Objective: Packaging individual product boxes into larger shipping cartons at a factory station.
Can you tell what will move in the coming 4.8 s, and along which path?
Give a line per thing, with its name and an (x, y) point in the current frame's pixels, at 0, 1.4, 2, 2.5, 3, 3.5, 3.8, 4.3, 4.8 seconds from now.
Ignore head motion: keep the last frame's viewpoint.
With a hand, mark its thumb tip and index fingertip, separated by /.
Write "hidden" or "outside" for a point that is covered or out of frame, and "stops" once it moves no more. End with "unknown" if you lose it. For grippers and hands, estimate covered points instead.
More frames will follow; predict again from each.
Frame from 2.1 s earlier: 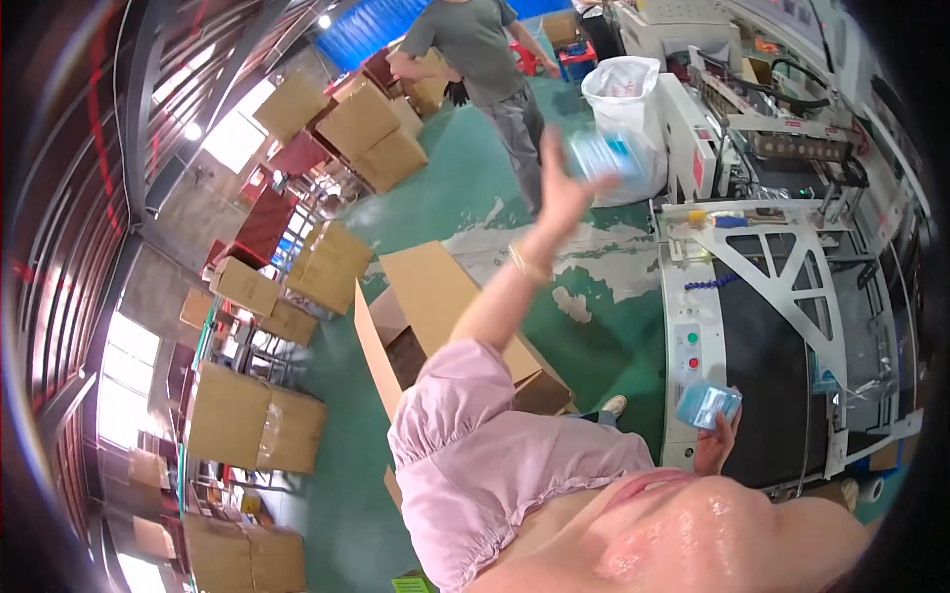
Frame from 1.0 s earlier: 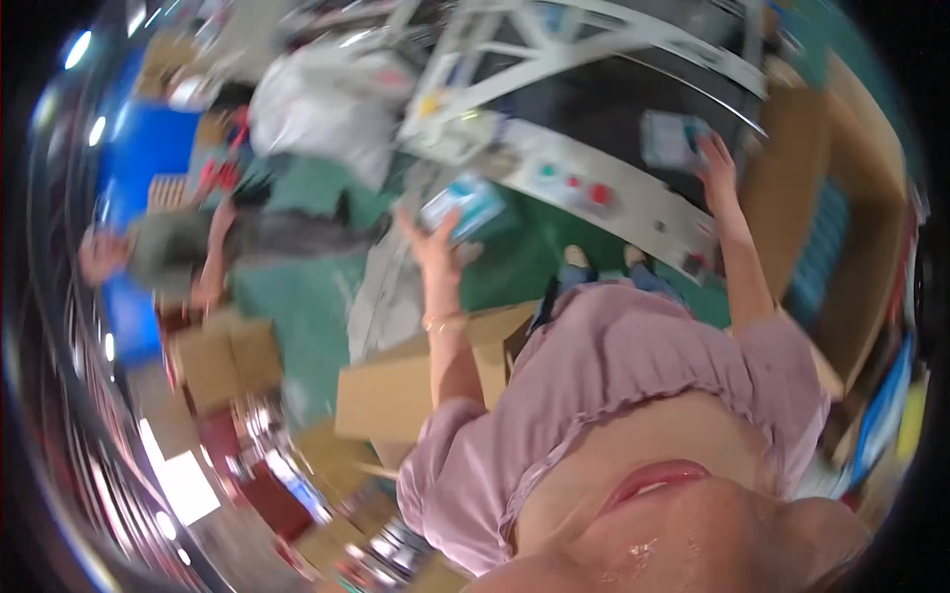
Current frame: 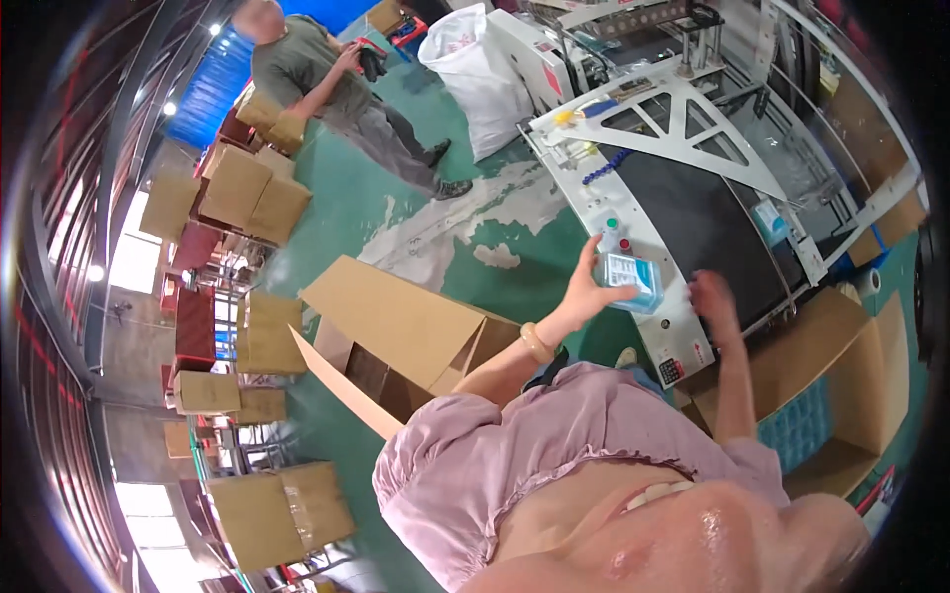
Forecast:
blue-labelled clear plastic box pack: (631, 282) (791, 276) (775, 236) (757, 200) hidden hidden hidden hidden hidden
left hand: (631, 295)/(600, 238) (721, 449)/(733, 419) (749, 469)/(757, 446) (683, 436)/(683, 429) (706, 406)/(695, 399) (694, 426)/(687, 417) (654, 422)/(651, 412) (653, 411)/(657, 404) (655, 406)/(658, 396)
right hand: (707, 279)/(700, 279) (805, 287)/(805, 298) (834, 352)/(841, 351) (744, 406)/(750, 399) (740, 390)/(754, 382) (742, 387)/(757, 380) (740, 385)/(756, 377) (742, 380)/(755, 372) (748, 380)/(757, 379)

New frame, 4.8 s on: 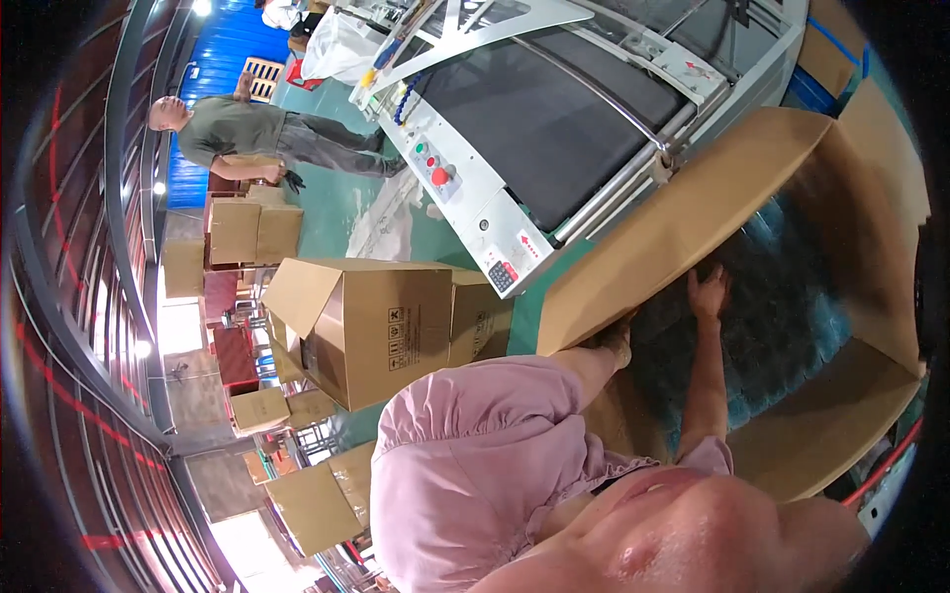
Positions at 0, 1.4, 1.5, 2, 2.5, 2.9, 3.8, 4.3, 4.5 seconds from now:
blue-labelled clear plastic box pack: hidden (365, 23) outside (568, 48) (284, 50) (284, 50) hidden hidden hidden
blue-labelled clear plastic box pack: hidden (427, 152) (418, 152) (377, 183) (382, 144) (652, 70) (478, 11) stops
blue-labelled clear plastic box pack: hidden hidden hidden hidden hidden (423, 176) (435, 188) (636, 57) (675, 66)
left hand: (589, 324)/(596, 311) (424, 224)/(425, 169) (419, 225)/(418, 174) (390, 236)/(389, 199) (409, 210)/(403, 158) (392, 222)/(391, 174) (417, 235)/(404, 178) (416, 239)/(401, 184) (410, 242)/(399, 193)
right hand: (689, 271)/(707, 267) (396, 44)/outside (548, 34)/outside (593, 68)/(613, 41) (365, 157)/(332, 84) (656, 96)/(693, 62) (412, 216)/(393, 139) (621, 86)/(659, 57) (671, 80)/(667, 98)

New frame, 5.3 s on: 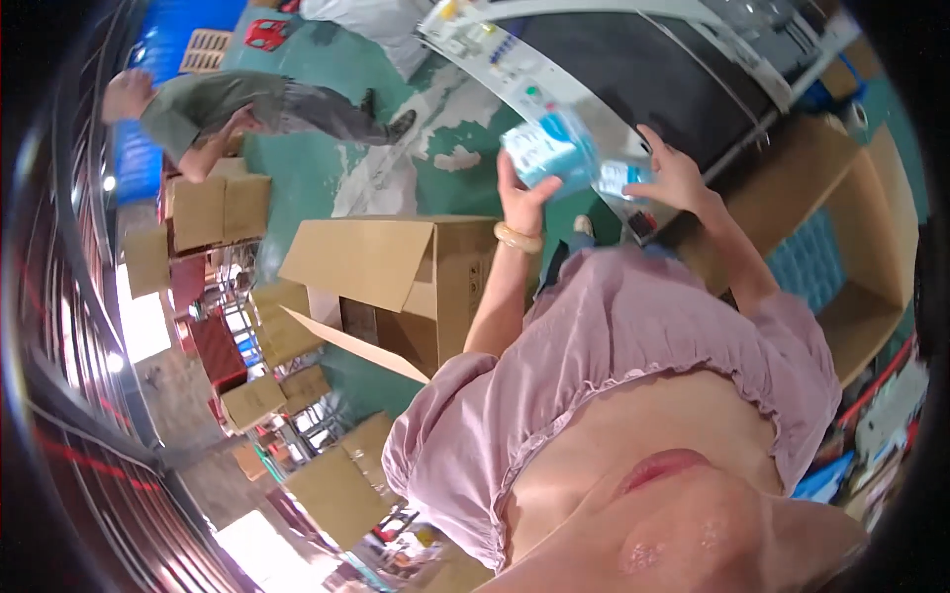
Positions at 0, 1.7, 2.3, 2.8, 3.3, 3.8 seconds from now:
blue-labelled clear plastic box pack: (623, 178) (672, 27) hidden hidden hidden hidden
blue-labelled clear plastic box pack: (545, 151) (782, 117) hidden (806, 107) (761, 104) (712, 46)
blue-labelled clear plastic box pack: hidden (638, 186) (623, 83) (557, 105) (537, 133) (611, 125)
left hand: (564, 186)/(524, 141) (615, 208)/(629, 159) (634, 134)/(614, 82) (539, 129)/(561, 93) (519, 161)/(539, 133) (563, 129)/(619, 120)
right hand: (640, 198)/(645, 135) (783, 121)/(811, 137) unknown

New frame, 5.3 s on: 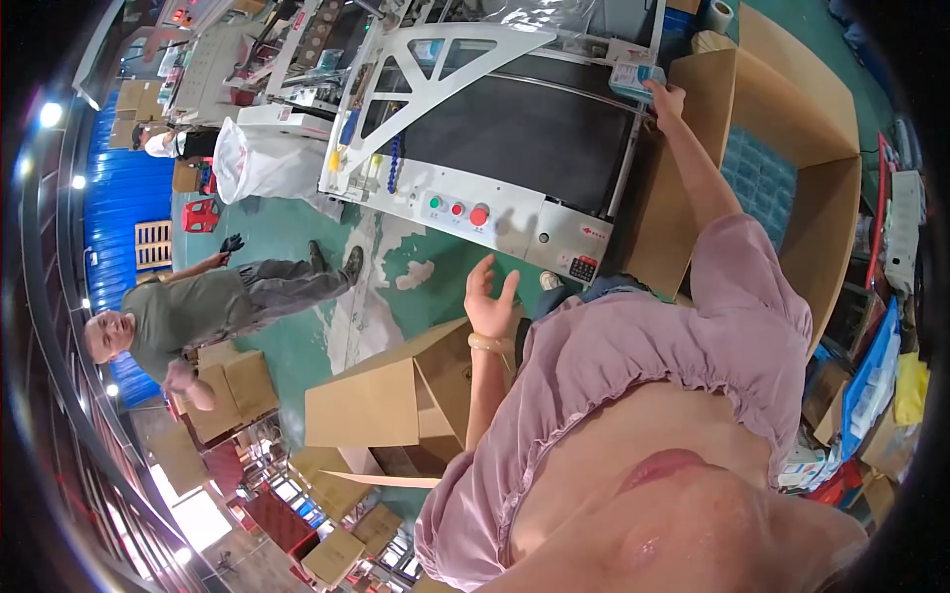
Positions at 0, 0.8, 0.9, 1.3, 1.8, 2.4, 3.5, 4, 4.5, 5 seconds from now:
blue-labelled clear plastic box pack: (635, 80) (579, 70) (579, 70) (579, 70) hidden hidden hidden hidden hidden hidden
blue-labelled clear plastic box pack: hidden hidden hidden hidden hidden hidden (265, 520) (521, 99) (496, 64) (496, 64)
blue-labelled clear plastic box pack: hidden hidden hidden hidden hidden (791, 129) (507, 185) (580, 58) (578, 36) (646, 89)
blue-labelled clear plastic box pack: hidden hidden hidden hidden hidden (748, 169) (542, 209) (453, 279) (460, 264) (494, 239)
left hand: (517, 276)/(491, 257) (681, 346)/(682, 319) (720, 321)/(718, 291) (688, 190)/(682, 196) (657, 203)/(656, 200) (733, 166)/(728, 163) (540, 263)/(508, 205) (481, 315)/(447, 280) (486, 295)/(451, 262) (516, 281)/(483, 239)
right hand: (644, 81)/(661, 87) (759, 179)/(760, 176) (755, 181)/(755, 179) (710, 149)/(712, 141) (693, 209)/(710, 197) (788, 113)/(795, 106) (585, 200)/(571, 77) (600, 79)/(601, 35) (590, 63)/(597, 24) (653, 106)/(667, 72)

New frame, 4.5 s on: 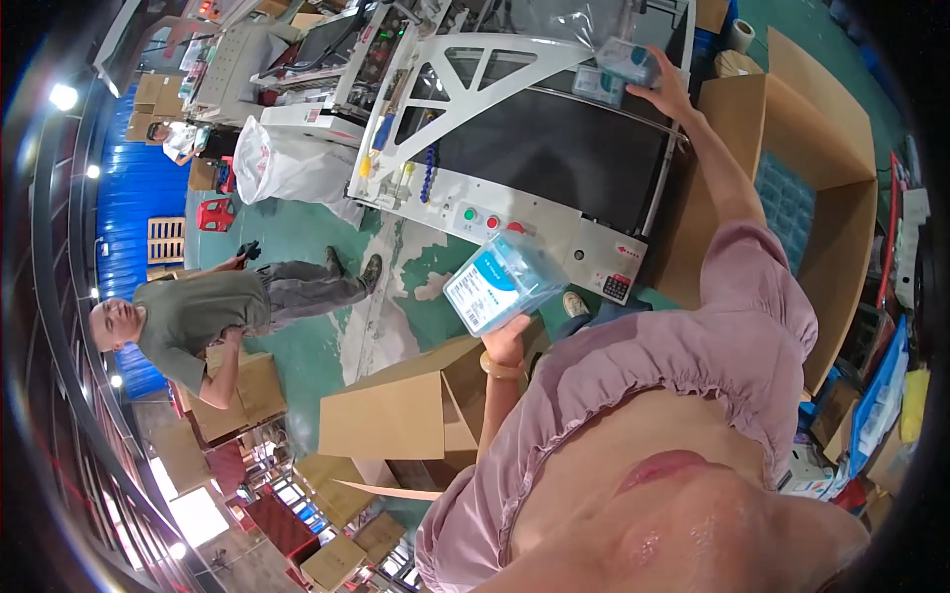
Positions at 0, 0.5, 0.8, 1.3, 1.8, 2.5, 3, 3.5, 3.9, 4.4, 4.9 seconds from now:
blue-labelled clear plastic box pack: (628, 61) (688, 119) (687, 110) (668, 103) (676, 100) (659, 93) (583, 165) (583, 165) hidden hidden hidden
blue-labelled clear plastic box pack: (499, 285) (538, 265) (542, 270) (540, 282) (550, 272) (536, 290) (550, 284) (568, 259) (661, 107) (670, 105) (617, 98)
blue-labelled clear plastic box pack: hidden hidden hidden hidden hidden hidden hidden (555, 314) (572, 298) (567, 300) (562, 302)
left hand: (525, 318)/(489, 282) (556, 306)/(524, 261) (563, 309)/(530, 268) (566, 314)/(516, 275) (573, 305)/(522, 263) (565, 319)/(523, 282) (571, 309)/(525, 273) (575, 309)/(528, 277) (576, 308)/(531, 269) unknown
right hand: (633, 87)/(642, 48) (690, 134)/(705, 100) (690, 127)/(707, 96) (674, 118)/(688, 85) (681, 111)/(698, 91) (667, 110)/(682, 85) (604, 300)/(566, 232) (611, 273)/(584, 211) (668, 134)/(684, 101) (679, 125)/(694, 92) (616, 182)/(618, 159)

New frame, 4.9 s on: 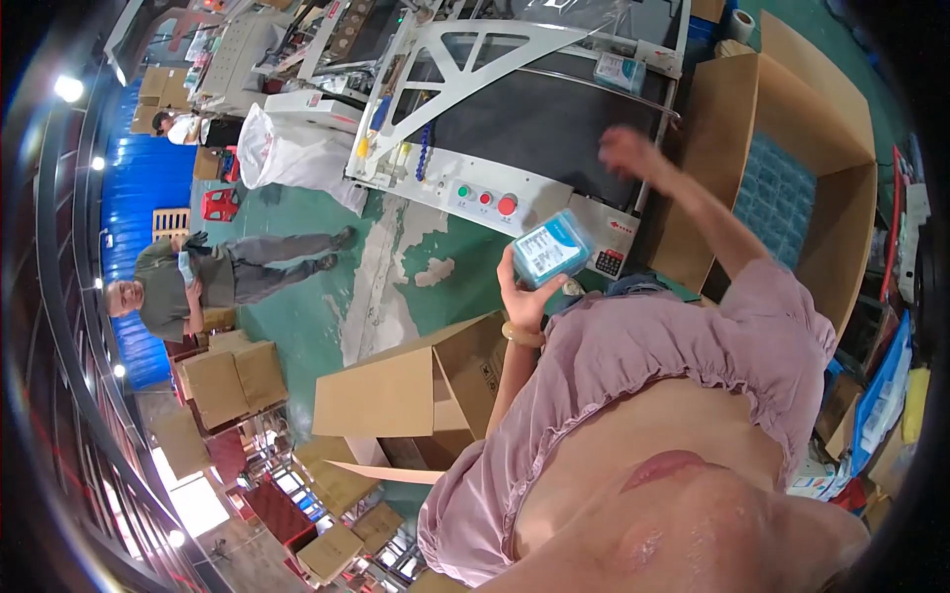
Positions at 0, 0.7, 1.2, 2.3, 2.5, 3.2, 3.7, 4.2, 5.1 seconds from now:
blue-labelled clear plastic box pack: (551, 249) (636, 183) (733, 96) (547, 63) (547, 63) hidden hidden hidden hidden
blue-labelled clear plastic box pack: (184, 261) (184, 261) hidden (356, 290) (419, 258) (454, 277) (467, 303) (459, 298) (437, 303)
blue-labelled clear plastic box pack: (188, 277) (188, 277) hidden (405, 275) (478, 236) (491, 264) (510, 303) (502, 295) (534, 275)
left hand: (565, 276)/(520, 241) (602, 246)/(560, 210) (517, 258)/(485, 253) (487, 274)/(474, 242) (528, 248)/(495, 220) (525, 252)/(500, 209) (546, 279)/(529, 236) (544, 291)/(535, 248) (525, 290)/(514, 250)
right hand: (617, 153)/(620, 132) (658, 173)/(657, 165) (734, 91)/(724, 93) (569, 203)/(560, 195) (558, 204)/(547, 190) (557, 221)/(532, 180) (571, 253)/(562, 231) (575, 268)/(570, 255) (588, 242)/(571, 245)

